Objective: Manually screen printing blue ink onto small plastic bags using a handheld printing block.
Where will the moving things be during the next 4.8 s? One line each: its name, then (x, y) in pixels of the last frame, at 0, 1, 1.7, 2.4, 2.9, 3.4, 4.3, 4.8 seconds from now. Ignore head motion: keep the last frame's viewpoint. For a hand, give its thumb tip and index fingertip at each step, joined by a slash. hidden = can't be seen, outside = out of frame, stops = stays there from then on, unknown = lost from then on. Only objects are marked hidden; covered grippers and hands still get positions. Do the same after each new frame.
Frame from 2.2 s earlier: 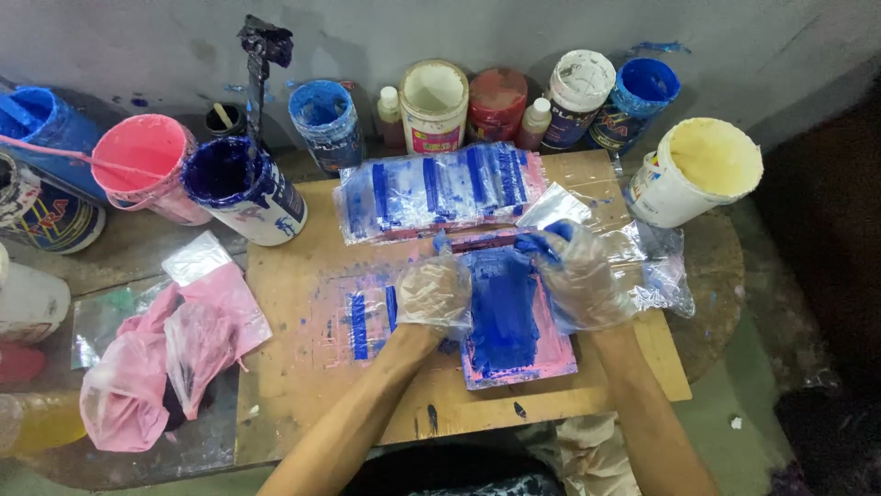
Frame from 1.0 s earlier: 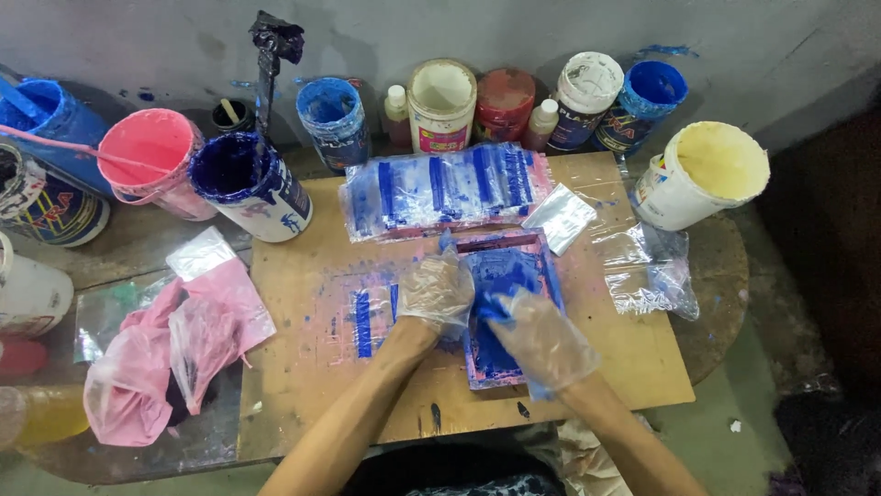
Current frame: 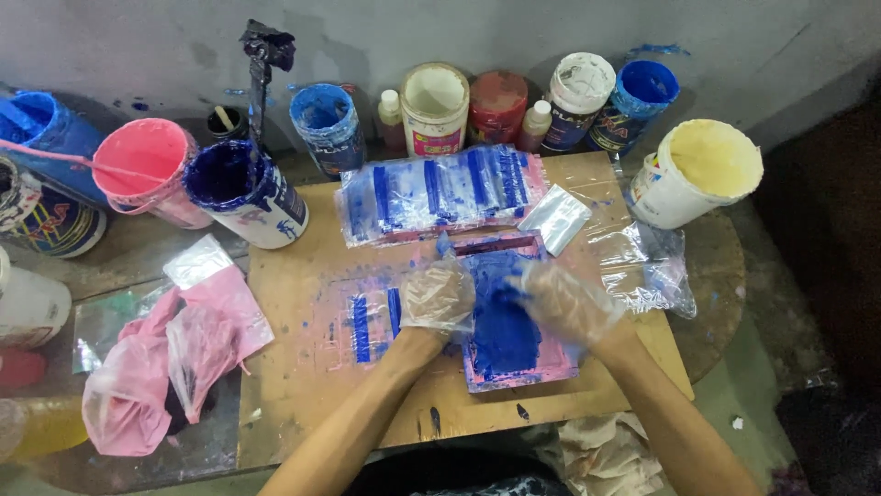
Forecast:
small blue squeegee block: (512, 285) (498, 249) (510, 268) (517, 338) (502, 271) (493, 359) (522, 350) (496, 254)
left hand: (454, 272)/(442, 275) (446, 268)/(430, 284) (468, 279)/(455, 268) (452, 272)/(441, 276) (458, 273)/(447, 272) (457, 271)/(438, 285) (465, 286)/(456, 270) (461, 285)/(452, 258)
right hand: (504, 307)/(490, 288) (511, 263)/(493, 236) (523, 285)/(504, 271) (537, 335)/(508, 321) (519, 274)/(492, 260) (505, 359)/(488, 354) (506, 333)/(508, 314) (499, 278)/(506, 260)

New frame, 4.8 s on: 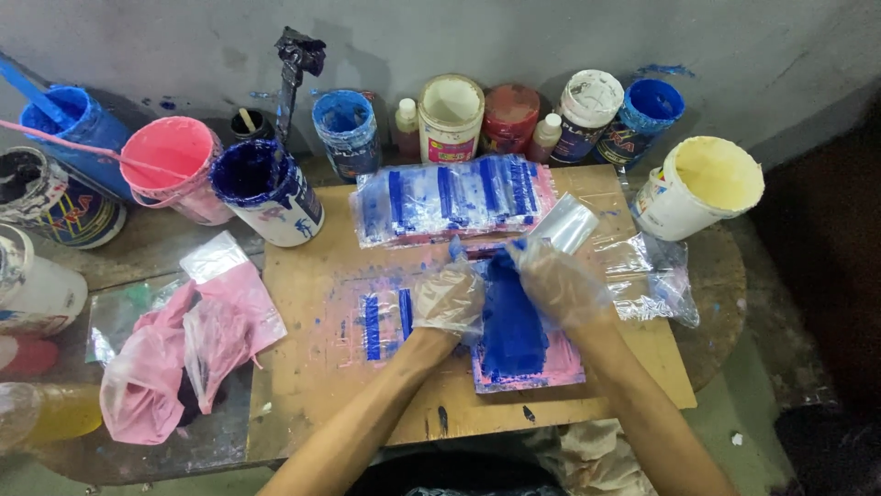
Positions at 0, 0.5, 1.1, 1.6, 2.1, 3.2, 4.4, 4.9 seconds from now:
pink wooden printing screen frame: (523, 320) (513, 310) (518, 315) (517, 324) (517, 324) (513, 311) (605, 258) (576, 271)
small blue squeegee block: (507, 256) (523, 353) (524, 247) (521, 248) (521, 248) (521, 248) (615, 185) (574, 186)
clear plastic bag with blue stripes: (391, 321) (391, 321) (391, 321) (391, 321) (391, 321) (434, 317) (450, 311) (447, 316)
left hand: (468, 288)/(460, 262) (429, 249)/(426, 269) (469, 280)/(464, 250) (492, 270)/(459, 232) (528, 288)/(514, 233) (429, 270)/(433, 259) (432, 299)/(434, 253) (420, 304)/(428, 272)
right hand: (509, 280)/(516, 262) (554, 355)/(532, 322) (534, 245)/(532, 216) (531, 231)/(544, 188) (595, 200)/(570, 156) (524, 274)/(561, 270) (635, 218)/(638, 208) (593, 219)/(597, 196)

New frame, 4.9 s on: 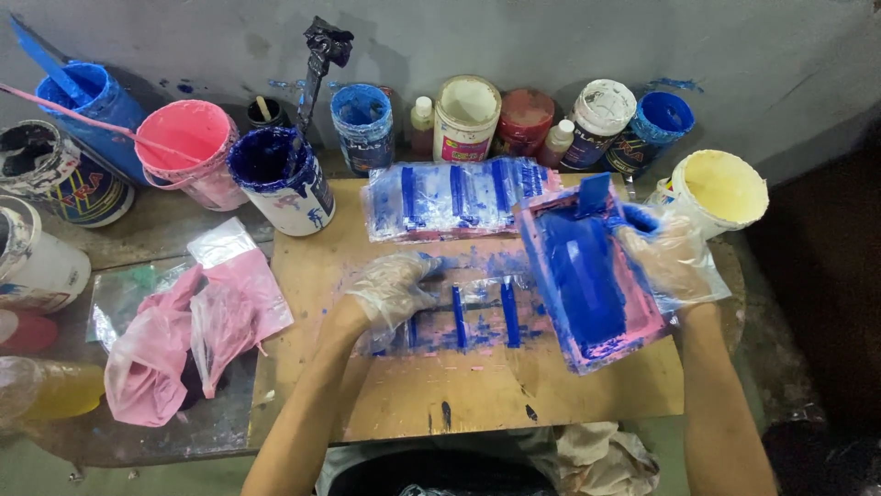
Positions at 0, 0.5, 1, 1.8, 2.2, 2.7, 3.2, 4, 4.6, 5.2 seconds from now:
pink wooden printing screen frame: (593, 277) (538, 337) (491, 411) (485, 392) stops
small blue squeegee block: (595, 194) (491, 270) (420, 382) (420, 375) stops
clear plastic bag with blue stripes: (458, 317) (430, 319) (441, 308) (435, 318) (451, 310) (453, 307) (454, 307) (448, 288) (457, 216) (464, 192)
left hand: (439, 302)/(446, 271) (417, 260)/(424, 245) (410, 246)/(419, 246) (437, 304)/(425, 290) (438, 276)/(427, 276) (439, 283)/(431, 281) (437, 284)/(436, 283) (411, 259)/(424, 255) (397, 193)/(396, 180) (389, 157)/(381, 153)
right hand: (612, 227)/(616, 205) (513, 280)/(503, 257) (471, 328)/(448, 320) (453, 349)/(438, 313) (509, 216)/(478, 183) (483, 250)/(462, 241) (477, 261)/(472, 260) (518, 261)/(504, 240) (572, 194)/(557, 167) (536, 162)/(542, 148)

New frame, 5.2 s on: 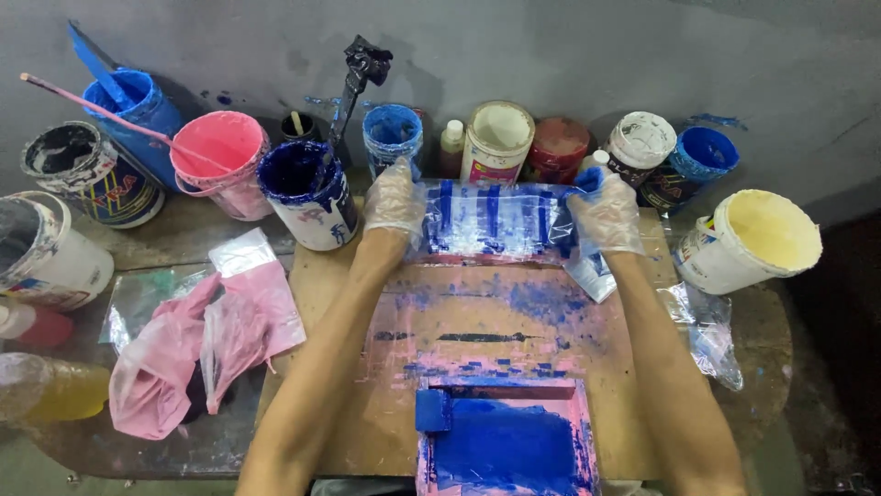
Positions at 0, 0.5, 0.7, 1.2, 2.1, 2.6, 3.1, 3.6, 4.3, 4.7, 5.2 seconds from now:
left hand: (419, 180)/(411, 176) (409, 192)/(397, 193) (420, 181)/(403, 186) (563, 220)/(550, 196) (558, 239)/(531, 261) (535, 262)/(523, 261) (491, 206)/(490, 238) (397, 114)/(504, 119) (539, 182)/(546, 182) (630, 231)/(620, 227) (693, 294)/(685, 295)
right hand: (570, 194)/(577, 180) (583, 191)/(599, 182) (620, 169)/(624, 171) (699, 137)/(640, 78) (726, 130)/(625, 51) (630, 139)/(551, 117) (553, 162)/(523, 152) (659, 167)/(565, 130) (621, 191)/(602, 213) (684, 225)/(644, 247) (747, 273)/(737, 272)

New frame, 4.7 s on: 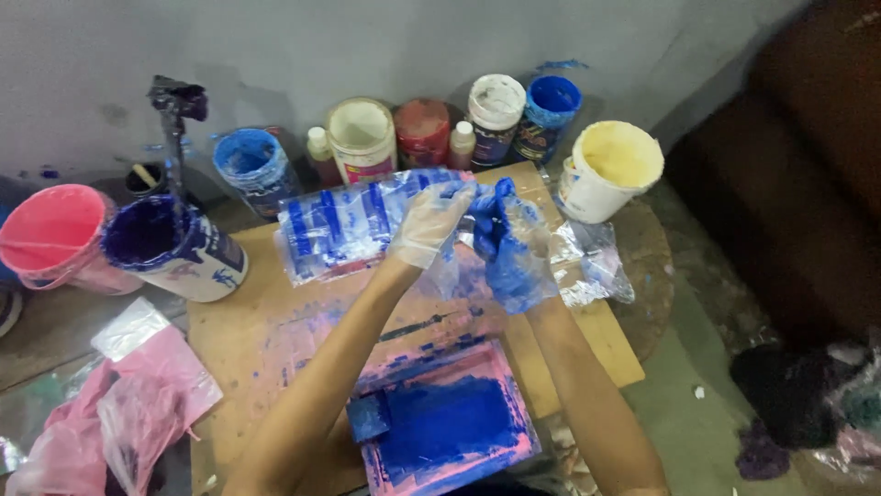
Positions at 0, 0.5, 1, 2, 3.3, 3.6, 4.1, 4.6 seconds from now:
plain clear plastic bag: (584, 262) (584, 262) (575, 263) (463, 246) (393, 286) (400, 302) (379, 325) (381, 318)
left hand: (482, 195)/(476, 192) (555, 233)/(551, 235) (558, 260)/(559, 240) (440, 191)/(446, 184) (394, 296)/(331, 227) (334, 282)/(308, 229) (327, 318)/(313, 285) (307, 312)/(311, 293)
right hand: (509, 181)/(484, 210) (582, 204)/(575, 205) (626, 199)/(623, 209) (508, 213)/(523, 170) (416, 187)/(404, 178) (437, 179)/(428, 181) (425, 269)/(412, 252) (428, 264)/(420, 245)

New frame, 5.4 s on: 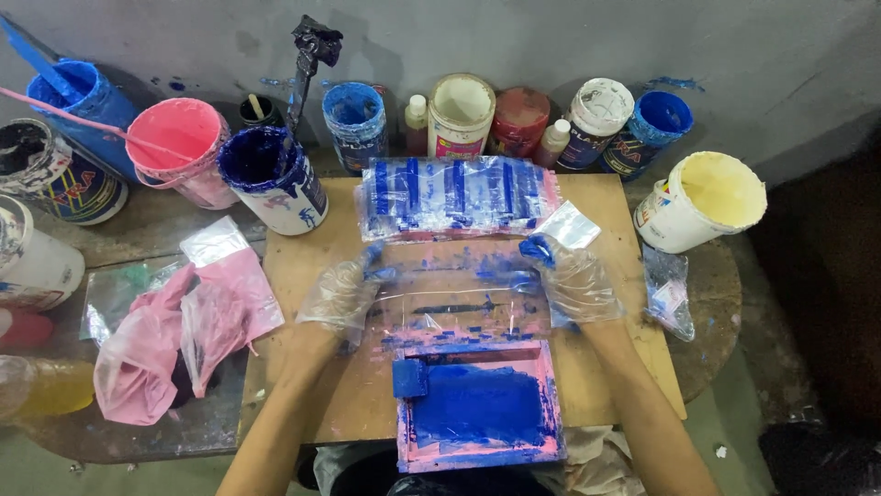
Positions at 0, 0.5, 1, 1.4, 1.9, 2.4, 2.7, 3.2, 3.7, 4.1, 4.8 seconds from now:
pink wooden printing screen frame: (478, 405) (478, 405) (478, 405) (478, 405) (478, 405) (478, 405) (478, 405) (478, 405) (478, 405) (475, 400) (450, 268)
small blue squeegee block: (410, 378) (410, 378) (410, 378) (410, 378) (410, 378) (410, 378) (410, 378) (410, 378) (410, 378) (410, 378) (449, 191)
plain clear plastic bag: (457, 295) (459, 300) (457, 296) (457, 301) (452, 303) (444, 300) (444, 300) (439, 293) (417, 297) stops
left hand: (382, 282)/(375, 259) (391, 279)/(379, 255) (396, 274)/(369, 254) (390, 268)/(362, 238) (380, 289)/(363, 238) (378, 268)/(368, 215) (410, 283)/(405, 233) (390, 257)/(383, 251) (330, 215)/(381, 201) (313, 214)/(377, 216) (340, 208)/(351, 223)
right hand: (531, 261)/(536, 239) (534, 257)/(537, 227) (521, 271)/(541, 253) (548, 259)/(562, 221) (535, 243)/(529, 220) (545, 223)/(529, 209) (476, 215)/(455, 217) (473, 225)/(463, 239) (432, 322)/(428, 312) (445, 363)/(435, 356) (460, 216)/(465, 206)

